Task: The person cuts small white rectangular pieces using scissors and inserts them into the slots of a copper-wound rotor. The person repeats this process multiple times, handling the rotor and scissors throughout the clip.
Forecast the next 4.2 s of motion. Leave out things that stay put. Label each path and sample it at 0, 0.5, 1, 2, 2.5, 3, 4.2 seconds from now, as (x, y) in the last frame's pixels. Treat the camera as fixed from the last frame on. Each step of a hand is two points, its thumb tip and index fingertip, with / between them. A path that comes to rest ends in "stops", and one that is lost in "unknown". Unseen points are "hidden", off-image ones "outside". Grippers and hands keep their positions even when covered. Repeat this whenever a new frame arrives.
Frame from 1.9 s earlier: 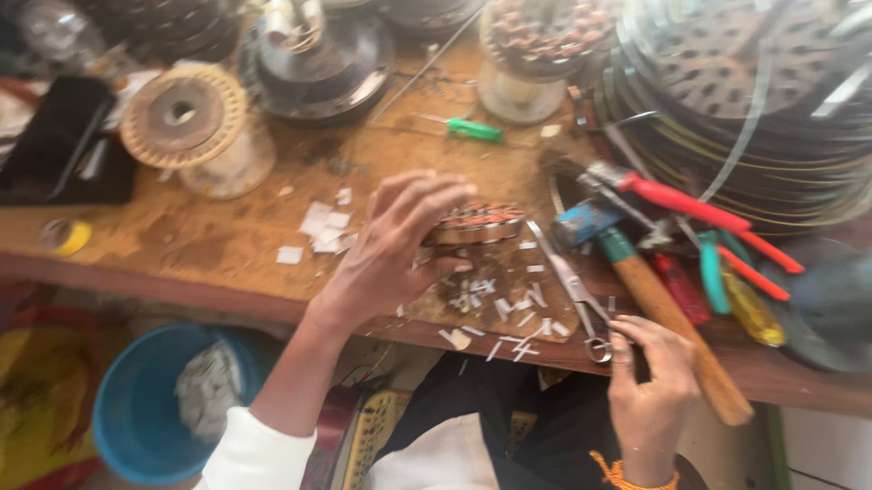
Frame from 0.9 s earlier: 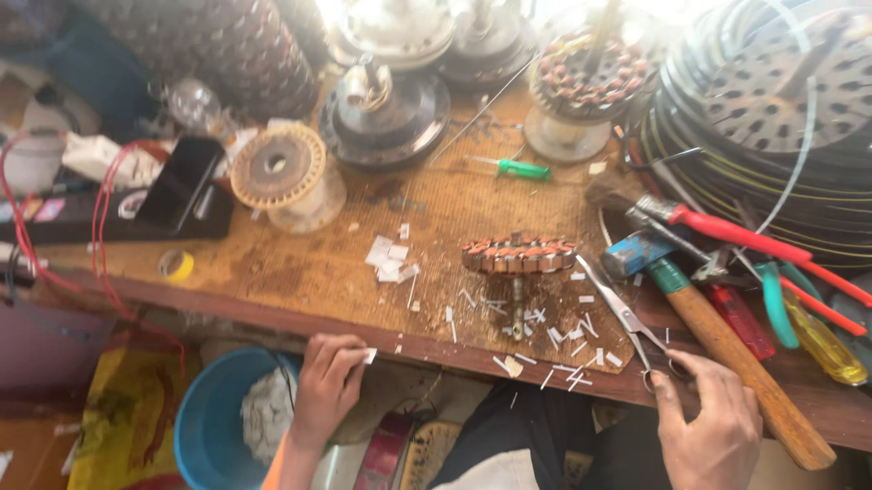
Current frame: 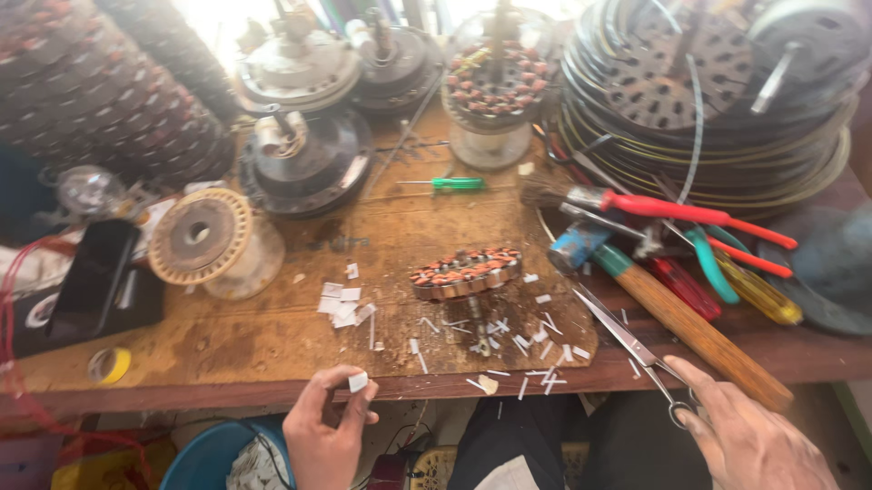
steel scissors: (636, 348) (647, 404) (595, 426) (593, 448) (581, 444) (589, 438) (728, 399)
small white rectangular piece: (358, 382) (429, 417) (503, 398) (574, 399) (569, 402) (577, 398) (568, 415)
left hand: (367, 386)/(356, 370) (431, 404)/(440, 399) (493, 395)/(490, 377) (565, 392)/(566, 383) (560, 393)/(557, 389) (571, 389)/(567, 387) (568, 424)/(574, 378)
right hand: (676, 418)/(674, 356) (652, 454)/(658, 392) (605, 476)/(590, 436) outside/(562, 479) outside/(558, 489) outside/(568, 486) (644, 449)/(636, 382)

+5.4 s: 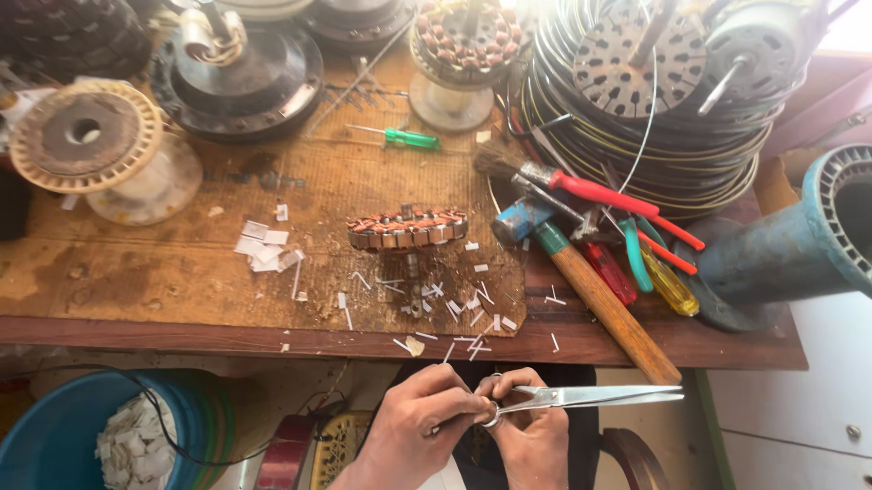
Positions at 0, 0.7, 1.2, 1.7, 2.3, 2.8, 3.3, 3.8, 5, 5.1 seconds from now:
steel scissors: (568, 396) (495, 390) (475, 406) (475, 404) (474, 399) (477, 400) (487, 408) (611, 369) (485, 412) (484, 410)
small white rectangular piece: (490, 404) (465, 362) (460, 365) (460, 363) (455, 356) (460, 366) (457, 355) (499, 362) (459, 346) (459, 346)
left hand: (479, 416)/(484, 406) (459, 355)/(462, 343) (457, 352)/(456, 349) (454, 349)/(456, 344) (453, 341)/(452, 341) (457, 349)/(458, 349) (452, 341)/(453, 344) (487, 362)/(483, 359) (449, 345)/(454, 342) (449, 343)/(455, 343)
right hand: (474, 408)/(497, 391) (470, 473)/(454, 425) outside/(457, 470) outside/(448, 459) outside/(460, 467) outside/(453, 451) outside/(472, 461) (515, 376)/(534, 345) outside/(473, 464) outside/(474, 467)

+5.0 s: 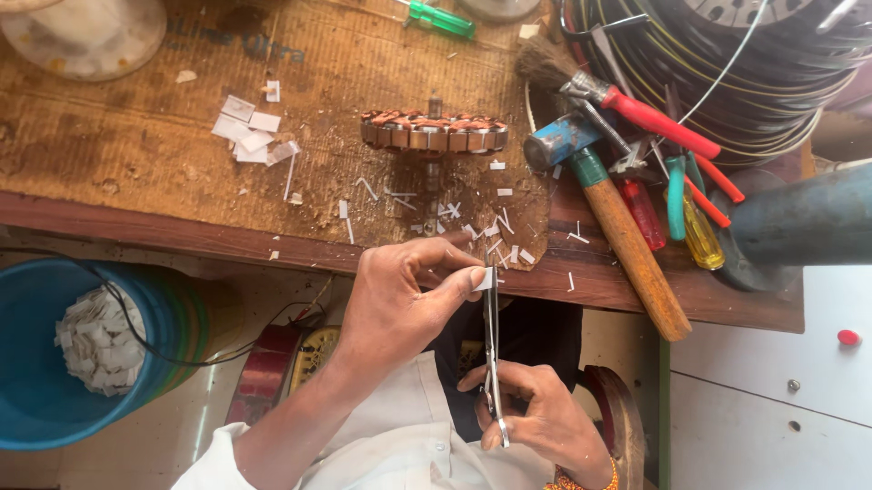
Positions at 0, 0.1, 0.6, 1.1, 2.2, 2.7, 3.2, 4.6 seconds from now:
steel scissors: (492, 347) (492, 346) (493, 348) (549, 244) (552, 231) stops
small white rectangular piece: (484, 278) (484, 278) (477, 279) (433, 249) (488, 316) (507, 350) (559, 372) (487, 328)
left hand: (474, 275)/(478, 272) (475, 273)/(479, 274) (470, 272)/(475, 277) (422, 251)/(427, 249) (478, 312)/(479, 310) (504, 350)/(496, 351) (546, 373)/(546, 364) (472, 324)/(476, 322)
right hand: (477, 443)/(468, 394) (478, 438)/(469, 397) (481, 431)/(480, 415) (556, 317)/(567, 257) (495, 325)/(503, 317) (507, 360)/(510, 336) (600, 410)/(567, 379) (480, 327)/(496, 329)

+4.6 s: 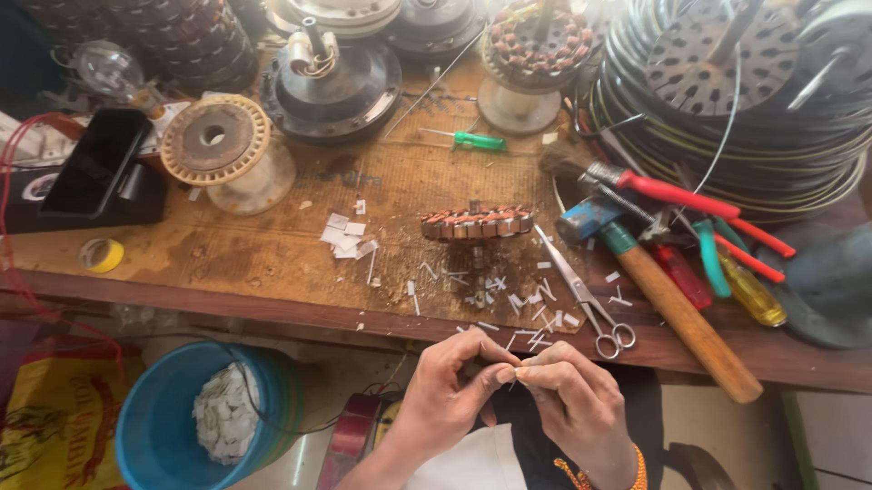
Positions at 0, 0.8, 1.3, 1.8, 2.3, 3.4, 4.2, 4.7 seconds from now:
copper-wound rotor with shaft: (476, 223) (476, 223) (476, 223) (476, 223) (476, 223) (487, 258) (507, 259) (494, 267)
small white rectangular piece: (518, 372) (498, 365) (486, 361) (502, 380) (502, 378) (530, 257) (513, 257) (498, 269)
left hand: (505, 369)/(510, 368) (489, 349)/(488, 341) (481, 364)/(478, 346) (495, 384)/(500, 358) (495, 383)/(493, 364) (502, 282)/(507, 194) (499, 272)/(509, 231) (492, 272)/(496, 210)
right hand: (513, 372)/(523, 370) (502, 349)/(502, 344) (488, 366)/(491, 356) (514, 377)/(519, 373) (513, 374)/(513, 371) (535, 261)/(543, 248) (522, 261)/(524, 245) (512, 275)/(509, 255)

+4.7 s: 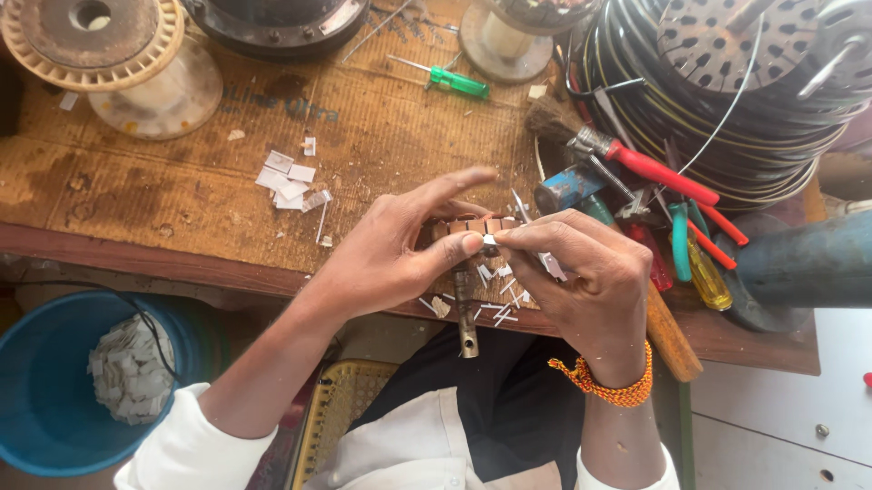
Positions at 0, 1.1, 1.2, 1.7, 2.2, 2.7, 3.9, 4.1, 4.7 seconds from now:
copper-wound rotor with shaft: (470, 230) (485, 227) (481, 233) (461, 276) (468, 273) (466, 272) (472, 275) (470, 274) (491, 270)
small white rectangular piece: (489, 241) (502, 233) (497, 243) (472, 294) (478, 292) (480, 286) (490, 269) (486, 270) hidden
left hand: (483, 244)/(495, 168) (472, 257)/(481, 210) (470, 260)/(479, 217) (453, 309)/(477, 249) (480, 298)/(462, 246) (482, 288)/(461, 246) (487, 285)/(466, 250) (480, 293)/(469, 246) (482, 286)/(502, 247)
right hand: (504, 249)/(506, 227) (508, 262)/(492, 233) (507, 265)/(491, 238) (467, 303)/(491, 241) (475, 294)/(493, 241) (476, 285)/(497, 239) (485, 280)/(499, 251) (483, 289)/(502, 244) (507, 285)/(523, 243)

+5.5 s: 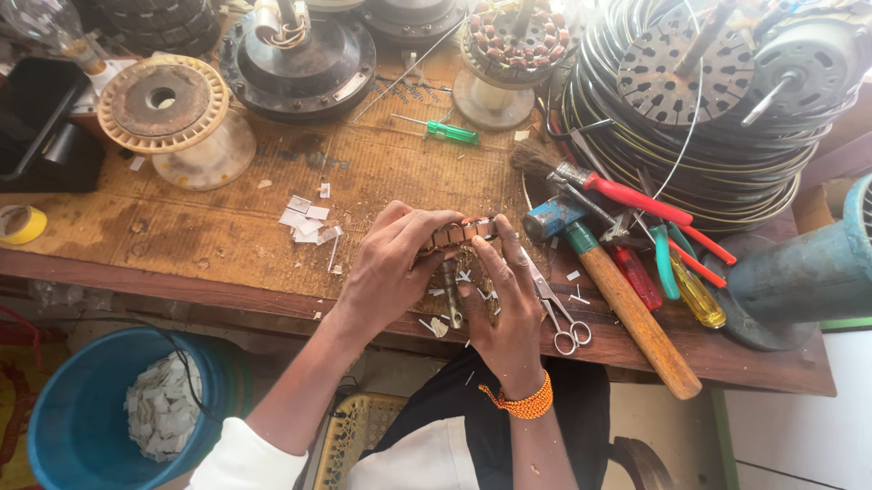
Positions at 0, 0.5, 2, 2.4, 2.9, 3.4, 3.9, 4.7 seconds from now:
copper-wound rotor with shaft: (452, 237) (447, 227) (453, 215) (439, 213) stops
small white rectangular piece: hidden hidden hidden hidden hidden hidden (315, 231) (488, 394)
left hand: (446, 252)/(457, 211) (429, 247)/(446, 201) (450, 243)/(463, 188) (285, 223)/(293, 199) (295, 265)/(326, 229) (281, 243)/(317, 222) (303, 237)/(315, 221) (482, 398)/(478, 373)
right hand: (465, 282)/(480, 237) (467, 274)/(478, 230) (480, 264)/(472, 229) (575, 308)/(570, 291) (567, 321)/(561, 312) (565, 324)/(558, 317) (568, 325)/(558, 314) (504, 394)/(495, 383)

